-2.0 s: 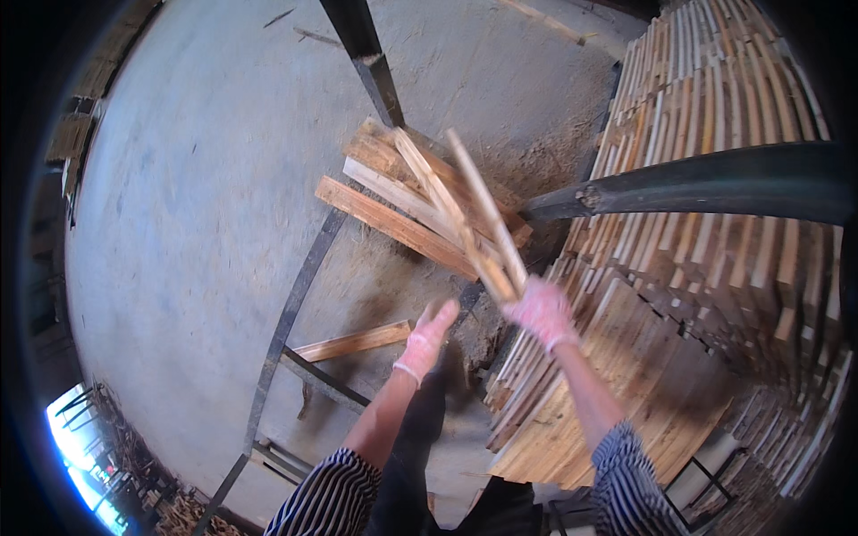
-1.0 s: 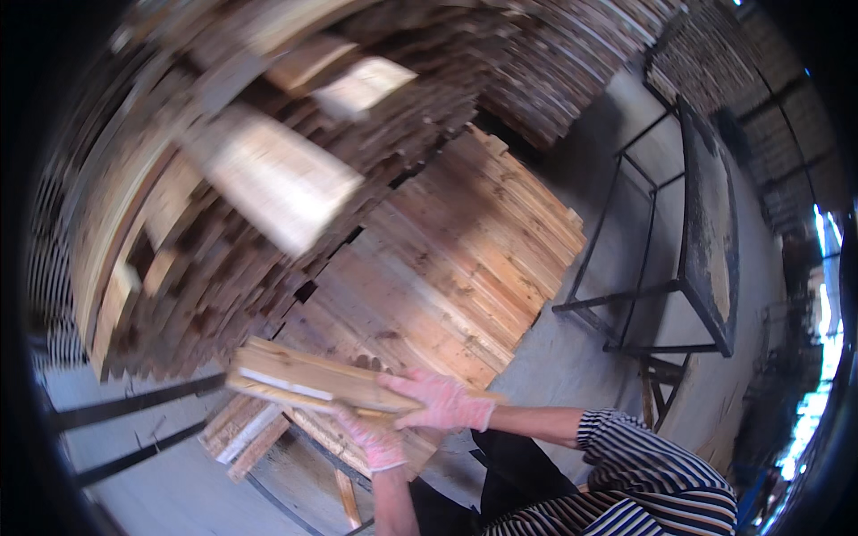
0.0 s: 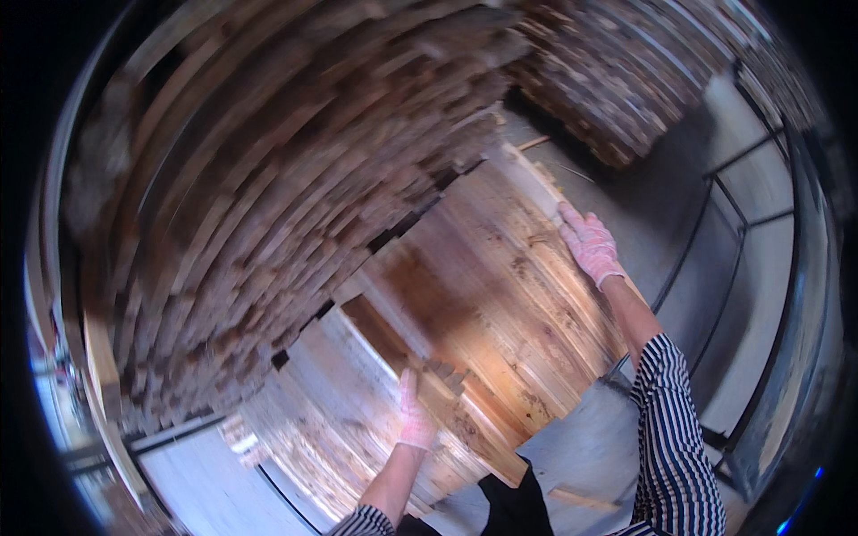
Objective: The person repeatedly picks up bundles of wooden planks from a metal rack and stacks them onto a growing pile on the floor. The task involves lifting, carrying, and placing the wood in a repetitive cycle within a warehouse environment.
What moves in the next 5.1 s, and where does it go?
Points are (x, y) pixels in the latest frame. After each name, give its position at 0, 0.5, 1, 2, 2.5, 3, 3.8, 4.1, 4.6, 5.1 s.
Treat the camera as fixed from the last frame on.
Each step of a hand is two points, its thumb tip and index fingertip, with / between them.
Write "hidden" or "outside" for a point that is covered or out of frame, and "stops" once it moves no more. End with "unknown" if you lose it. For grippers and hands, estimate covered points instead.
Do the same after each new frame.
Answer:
brown knotty wooden plank: (429, 389) (355, 398) (307, 383) hidden hidden hidden hidden (324, 360) stops
orange-brown wooden plank: (251, 423) (251, 423) (251, 423) (251, 423) (256, 416) (254, 469) (189, 471) (360, 452) (439, 411) (551, 371)
orange wooden plank: hidden hidden hidden hidden hidden (275, 464) (231, 465) (365, 430) (357, 451) (405, 465)
whitish wooden plank: (261, 430) (261, 430) (261, 430) (262, 440) (282, 457) (264, 484) (190, 477) (297, 436) (329, 464) (395, 466)
reddish wooden plank: (265, 446) (265, 446) (265, 446) (262, 455) (252, 473) (244, 503) outside (255, 519) (286, 512) (378, 490)
left hand: (409, 366)/(440, 361) (340, 410)/(375, 381) (281, 510)/(287, 497) (264, 450)/(279, 441) (260, 477)/(272, 465) (265, 499)/(273, 491) outside outside/(279, 499) outside/(309, 511) (388, 506)/(363, 477)
right hand: (568, 231)/(568, 206) (400, 440)/(386, 393) (304, 427)/(278, 406) (283, 450)/(275, 436) (264, 419)/(244, 397) (271, 508)/(270, 482) outside/(246, 511) outside/(309, 486) (474, 495)/(464, 439) (545, 382)/(522, 372)

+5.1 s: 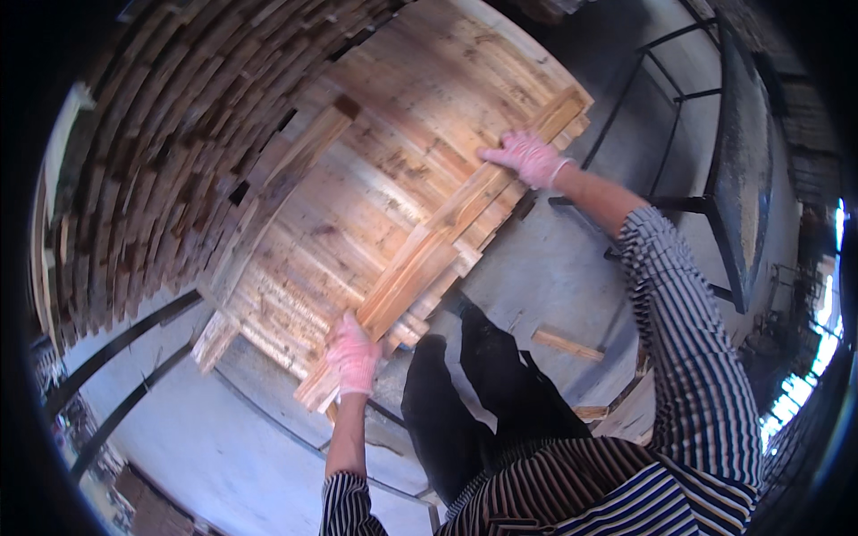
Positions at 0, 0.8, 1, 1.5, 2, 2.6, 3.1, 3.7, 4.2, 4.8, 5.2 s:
orange wooden plank: (389, 311) (403, 300) (401, 296) (381, 317) stops
whitish wooden plank: (379, 306) (396, 292) (392, 289) (405, 218) (435, 38) (443, 37) (368, 94) stops
reddish wooden plank: (370, 306) (385, 293) (380, 290) (388, 226) (266, 220) (290, 196) (449, 128) (460, 120) stops
thin orange wooden plank: (326, 407) (326, 407) (326, 407) (326, 407) (326, 407) (326, 407) (326, 407) (326, 407) (326, 407) (342, 402) (303, 396)
left hand: (383, 344)/(349, 314) (383, 339)/(355, 311) (391, 329)/(358, 301) (426, 246)/(397, 228) (275, 237)/(239, 218) (304, 218)/(276, 207) (426, 138)/(421, 149) (350, 443)/(354, 435) (331, 438)/(341, 443) (329, 390)/(343, 384) (299, 399)/(307, 392)
right hand: (515, 154)/(490, 151) (521, 160)/(508, 142) (513, 151)/(506, 137) (386, 165)/(402, 150) (413, 83)/(374, 70) (398, 85)/(376, 66) (460, 166)/(465, 120) (323, 307)/(293, 267) (300, 394)/(277, 371) (237, 312)/(219, 293) (248, 324)/(225, 328)

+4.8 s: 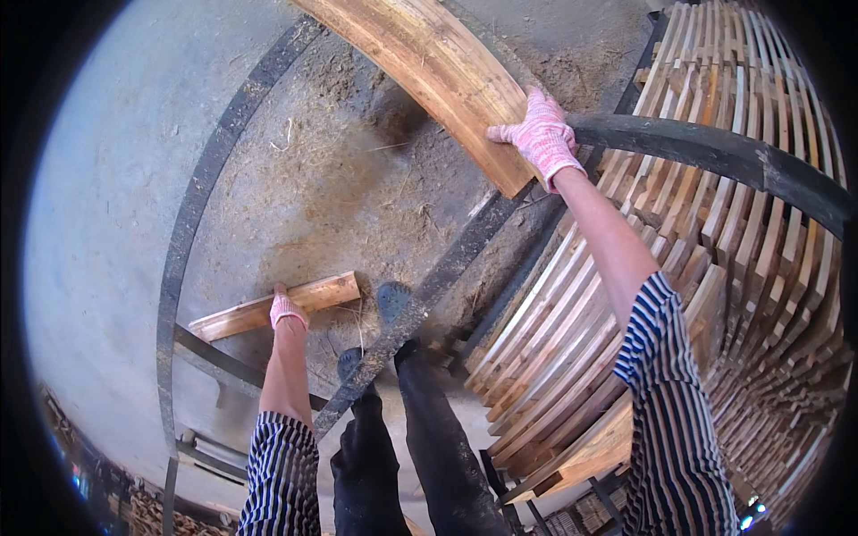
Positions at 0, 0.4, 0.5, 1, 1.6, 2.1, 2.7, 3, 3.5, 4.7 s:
bundle of wooden planks: (436, 67) (432, 57) (428, 55) (589, 435) outside (675, 500) hidden hidden hidden hidden
thin orange wooden plank: (276, 308) (310, 290) (324, 303) (484, 436) outside (649, 493) hidden hidden hidden hidden
left hand: (285, 276)/(297, 287) (294, 278)/(309, 283) (304, 287)/(325, 292) (477, 480)/(496, 396) unknown
right hand: (500, 136)/(535, 96) (477, 163)/(477, 103) (482, 161)/(484, 97) outside/(567, 421) outside (638, 516)/(654, 485) (623, 452)/(637, 424) (545, 532)/(561, 484) outside/(513, 515) unknown

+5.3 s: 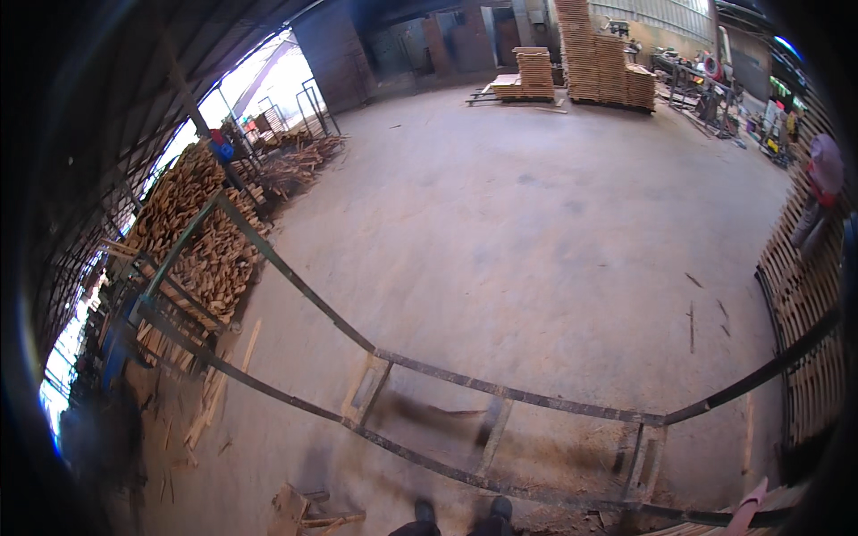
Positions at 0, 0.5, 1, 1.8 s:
left hand: (339, 508)/(340, 514) (326, 477)/(326, 484) (351, 529)/(349, 533) (365, 527)/(365, 530)
right hand: (749, 467)/(748, 471) (760, 428)/(765, 447) (691, 434)/(694, 441) (634, 423)/(624, 428)

